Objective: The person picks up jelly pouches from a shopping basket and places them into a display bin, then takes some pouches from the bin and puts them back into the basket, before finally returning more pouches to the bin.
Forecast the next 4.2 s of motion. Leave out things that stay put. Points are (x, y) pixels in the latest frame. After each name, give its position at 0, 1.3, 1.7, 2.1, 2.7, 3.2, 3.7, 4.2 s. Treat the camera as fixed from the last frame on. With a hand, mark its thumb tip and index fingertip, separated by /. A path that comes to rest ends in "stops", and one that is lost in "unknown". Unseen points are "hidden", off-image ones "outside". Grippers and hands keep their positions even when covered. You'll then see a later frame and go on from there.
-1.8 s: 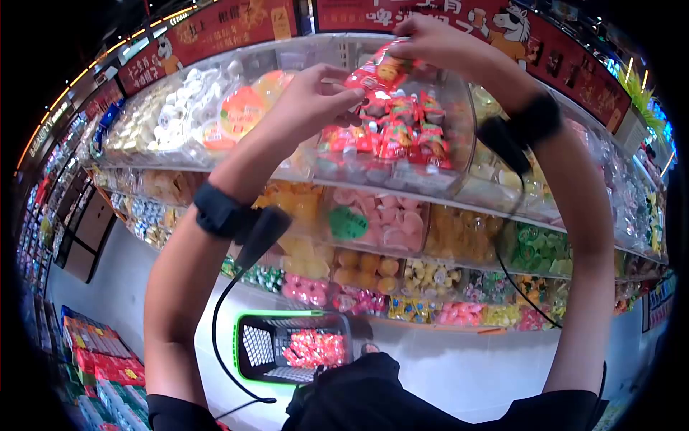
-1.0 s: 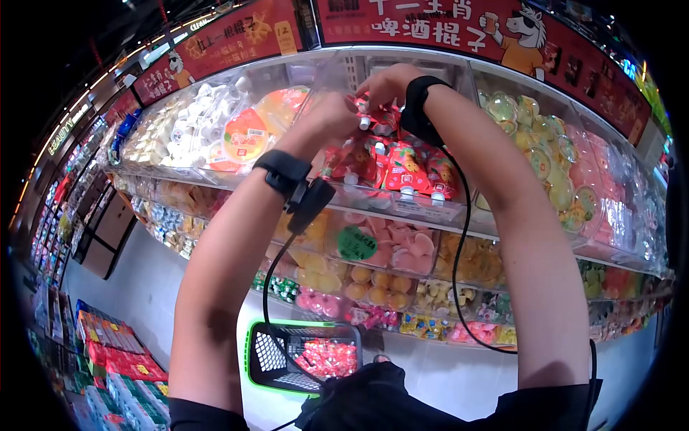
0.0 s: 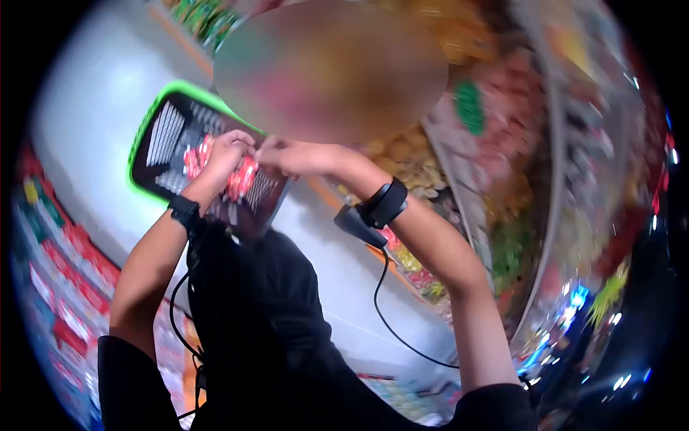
red jelly pouch with white cap: hidden (230, 183) (247, 194) (330, 205) (658, 208) (610, 119) (614, 115) (612, 112)
left hand: (247, 146)/(253, 141) (215, 179)/(221, 183) (229, 178)/(242, 176) (335, 174)/(334, 167) (658, 223)/(654, 194) (606, 129)/(607, 115) (598, 131)/(597, 113) (604, 121)/(604, 106)
right hand: (260, 154)/(268, 159) (233, 177)/(234, 179) (259, 187)/(249, 186) (356, 197)/(322, 195) (663, 221)/(659, 201) (613, 132)/(613, 122) (609, 138)/(607, 133) (610, 137)/(610, 128)

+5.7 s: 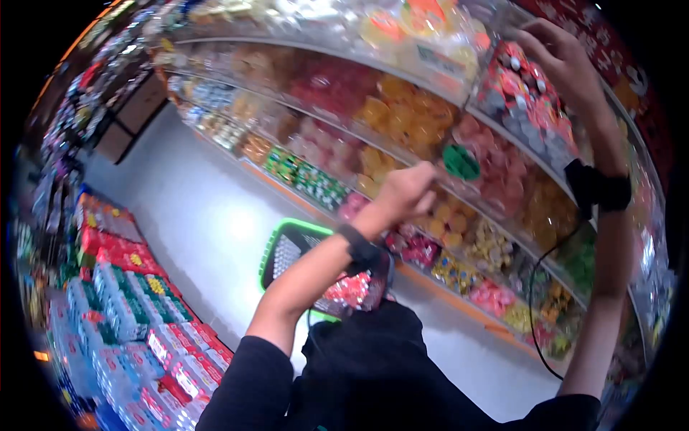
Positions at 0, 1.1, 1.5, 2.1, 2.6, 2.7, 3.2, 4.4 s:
red jelly pouch with white cap: hidden hidden hidden (349, 297) (394, 322) (391, 329) (545, 255) (565, 93)
left hand: (427, 189)/(433, 179) (343, 292)/(341, 293) (341, 295)/(340, 296) (352, 293)/(353, 293) (396, 314)/(400, 313) (400, 320)/(404, 319) (519, 254)/(521, 226) (567, 83)/(561, 85)
right hand: (518, 42)/(517, 42) (345, 299)/(346, 299) (337, 295)/(337, 295) (351, 301)/(362, 299) (384, 323)/(388, 319) (393, 327)/(391, 323) (565, 268)/(571, 257) (574, 90)/(573, 86)

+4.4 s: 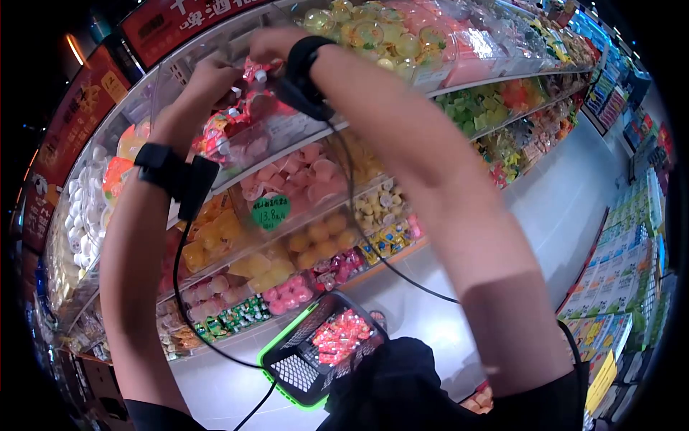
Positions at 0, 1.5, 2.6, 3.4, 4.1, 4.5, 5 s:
red jelly pouch with white cap: hidden hidden (351, 340) (235, 59) (252, 81) (252, 82) (239, 103)
left hand: (241, 72)/(241, 80) (349, 334)/(347, 333) (351, 328)/(352, 323) (213, 84)/(213, 68) (233, 98)/(243, 89) (245, 106)/(239, 87) (222, 135)/(237, 104)
right hand: (255, 63)/(256, 57) (351, 336)/(352, 338) (351, 333)/(348, 334) (245, 61)/(259, 55) (265, 107)/(275, 103) (263, 105)/(274, 97) (263, 119)/(275, 104)

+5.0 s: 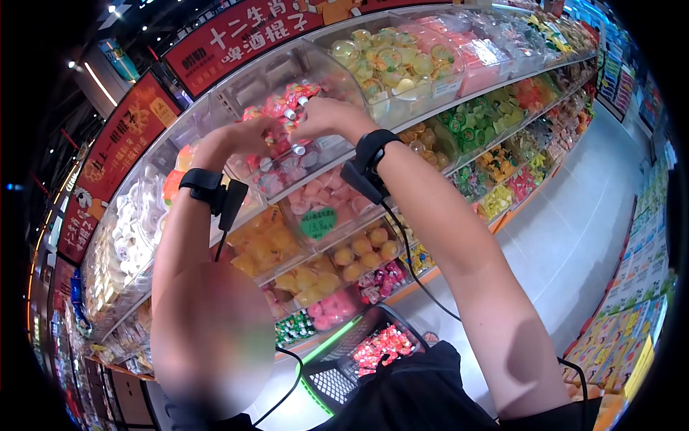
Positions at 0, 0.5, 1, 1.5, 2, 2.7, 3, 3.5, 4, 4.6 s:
red jelly pouch with white cap: hidden hidden hidden hidden hidden hidden hidden hidden (383, 334) (386, 349)
left hand: (271, 154)/(280, 129) (282, 147)/(274, 140) (314, 157)/(319, 146) (411, 319)/(408, 315) (392, 347)/(390, 348) (388, 344)/(385, 345) (390, 347)/(388, 349) (390, 339)/(391, 344) (385, 333)/(388, 334) (383, 347)/(385, 341)
right hand: (305, 139)/(313, 128) (299, 139)/(301, 129) (343, 167)/(346, 142) (417, 335)/(417, 334) (396, 348)/(398, 348) (395, 344)/(401, 345) (399, 342)/(401, 343) (393, 347)/(391, 348) (408, 335)/(402, 334) (429, 335)/(411, 334)

